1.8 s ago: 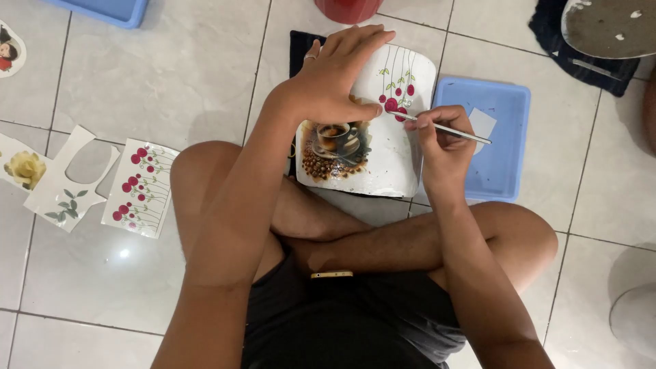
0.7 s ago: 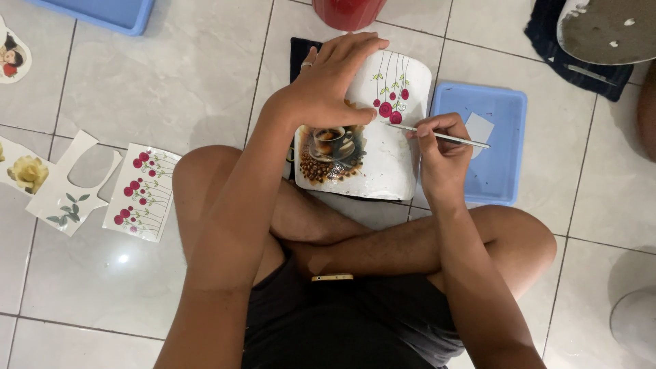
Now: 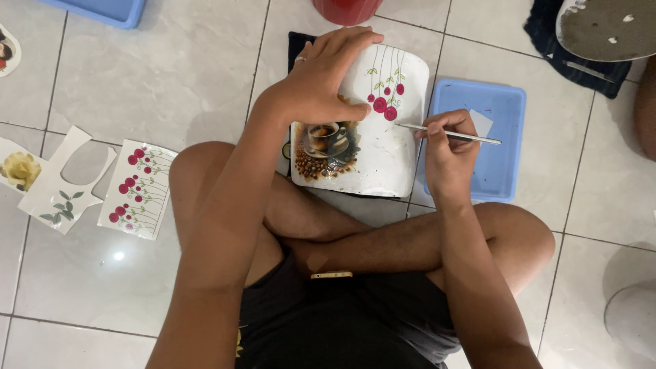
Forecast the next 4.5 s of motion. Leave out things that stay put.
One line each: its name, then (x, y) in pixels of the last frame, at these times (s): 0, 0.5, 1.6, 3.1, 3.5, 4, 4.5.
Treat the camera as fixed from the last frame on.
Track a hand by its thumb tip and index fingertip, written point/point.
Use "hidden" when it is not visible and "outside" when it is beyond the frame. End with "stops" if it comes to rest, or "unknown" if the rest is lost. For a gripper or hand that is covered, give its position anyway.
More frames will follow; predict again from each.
silver and black craft knife: (449, 133) (437, 116) (431, 104) (428, 125) (424, 127) (423, 127) (408, 147)
left hand: (362, 113)/(381, 40) (357, 110)/(353, 29) (364, 118)/(349, 26) (367, 120)/(350, 30) stops
right hand: (431, 122)/(434, 129) (417, 108)/(419, 114) (405, 107)/(408, 106) (407, 116)/(411, 116) (405, 118)/(407, 115) (404, 119)/(406, 114) (394, 130)/(398, 135)

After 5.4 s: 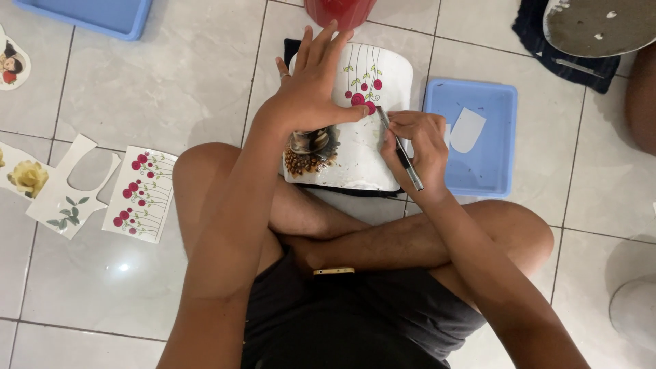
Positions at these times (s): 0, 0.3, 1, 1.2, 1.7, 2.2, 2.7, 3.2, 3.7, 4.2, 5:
silver and black craft knife: (400, 149) (398, 153) (389, 157) (388, 155) (382, 156) (380, 159) (387, 162) (396, 161) (413, 159) (419, 163) (446, 158)
left hand: (368, 116)/(350, 30) (368, 115)/(350, 33) (372, 115)/(354, 32) (378, 115)/(358, 35) (382, 117)/(361, 36) (377, 114)/(358, 34) (374, 113)/(355, 32) (373, 114)/(353, 32) (372, 114)/(351, 32) (371, 91)/(349, 28) (378, 177)/(387, 142)
right hand: (390, 130)/(394, 137) (388, 137)/(392, 140) (383, 140)/(389, 139) (384, 138)/(393, 138) (383, 139)/(390, 143) (377, 143)/(387, 144) (379, 145)/(387, 146) (386, 144)/(393, 142) (404, 139)/(404, 137) (402, 145)/(405, 145) (441, 143)/(435, 144)

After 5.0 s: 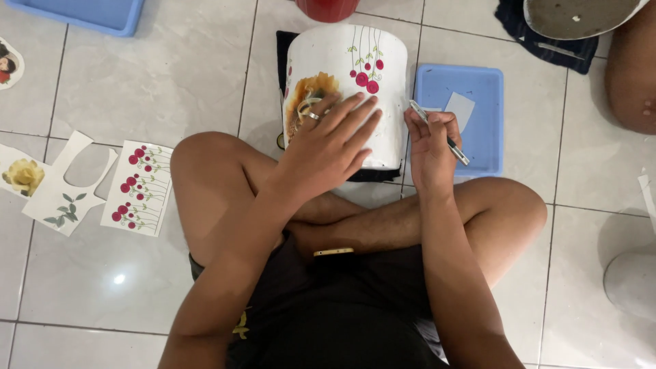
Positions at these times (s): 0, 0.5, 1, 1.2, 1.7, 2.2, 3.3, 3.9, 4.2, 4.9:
white pot with flower and coffee decals: (345, 96) (348, 98) (348, 98) (348, 98) (348, 98) (348, 98) (364, 137) (355, 105) (346, 100) (358, 106)
silver and black craft knife: (440, 132) (437, 133) (439, 132) (442, 132) (438, 132) (445, 132) (459, 141) outside outside (483, 95)
left hand: (376, 148)/(383, 112) (394, 142)/(396, 132) (385, 175)/(384, 184) (383, 111)/(389, 118) outside (392, 27)/(370, 23) (434, 67)/(405, 85) (426, 16)/(399, 63) (400, 8)/(385, 56) (402, 95)/(391, 45)
right hand: (434, 118)/(428, 120) (433, 120)/(430, 123) (435, 117)/(429, 123) (438, 118)/(433, 122) (435, 121)/(432, 121) (438, 120)/(436, 121) (438, 115)/(445, 110) outside outside (470, 77)/(464, 68)

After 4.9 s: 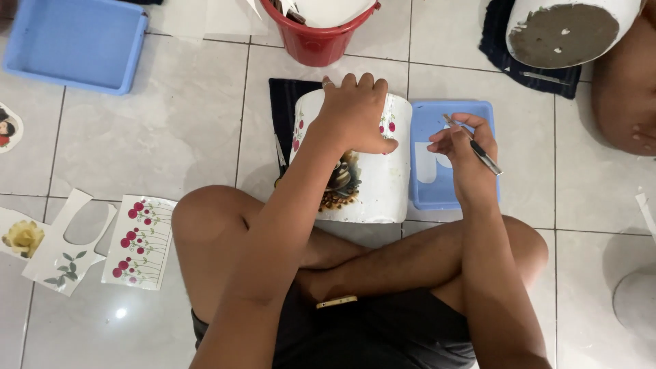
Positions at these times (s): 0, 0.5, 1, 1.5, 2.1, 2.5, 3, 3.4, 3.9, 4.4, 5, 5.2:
white pot with flower and coffee decals: (351, 155) (352, 157) (350, 158) (355, 174) (356, 172) (346, 154) stops
silver and black craft knife: (473, 145) (475, 123) (448, 126) (482, 117) (476, 124) (431, 138) (426, 141) (428, 140) (430, 138) (426, 139) stops
left hand: (393, 145)/(378, 97) (403, 138)/(373, 101) (382, 139)/(372, 98) (397, 146)/(386, 115) (392, 142)/(388, 112) (372, 116)/(365, 94) (373, 121)/(368, 93) (372, 119)/(367, 96) (373, 121)/(368, 96) (372, 125)/(367, 96) (372, 124)/(367, 95) (367, 132)/(368, 96)
right hand: (458, 128)/(452, 118) (455, 112)/(443, 117) (426, 119)/(425, 119) (483, 102)/(470, 101) (471, 112)/(461, 114) (410, 132)/(409, 137) (398, 138)/(402, 143) (401, 136)/(408, 141) (401, 132)/(408, 140) (400, 133)/(406, 139) stops

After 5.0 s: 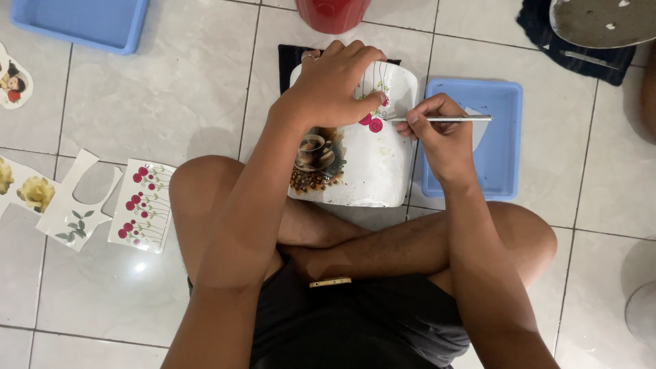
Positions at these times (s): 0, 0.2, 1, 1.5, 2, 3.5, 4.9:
silver and black craft knife: (438, 119) (439, 118) (434, 121) (408, 157) (405, 163) (404, 175) (417, 168)
left hand: (382, 98)/(380, 65) (376, 107)/(381, 66) (375, 107)/(380, 64) (371, 106)/(379, 64) (371, 106)/(378, 64) (372, 107)/(378, 65) (374, 132)/(385, 58)
right hand: (409, 110)/(414, 118) (409, 108)/(415, 118) (410, 111)/(407, 115) (389, 131)/(398, 135) (389, 136)/(401, 143) (391, 146)/(399, 153) (401, 142)/(408, 145)

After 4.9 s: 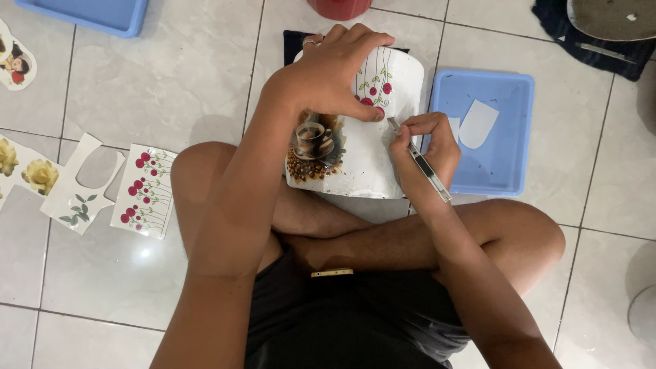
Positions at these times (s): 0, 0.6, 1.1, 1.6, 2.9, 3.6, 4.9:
silver and black craft knife: (420, 160) (418, 153) (436, 145) (447, 110) (437, 99) (439, 99) (438, 92)
right hand: (405, 132)/(411, 136) (403, 125)/(409, 132) (415, 114)/(420, 119) (415, 105)/(419, 110) (404, 107)/(412, 108) stops

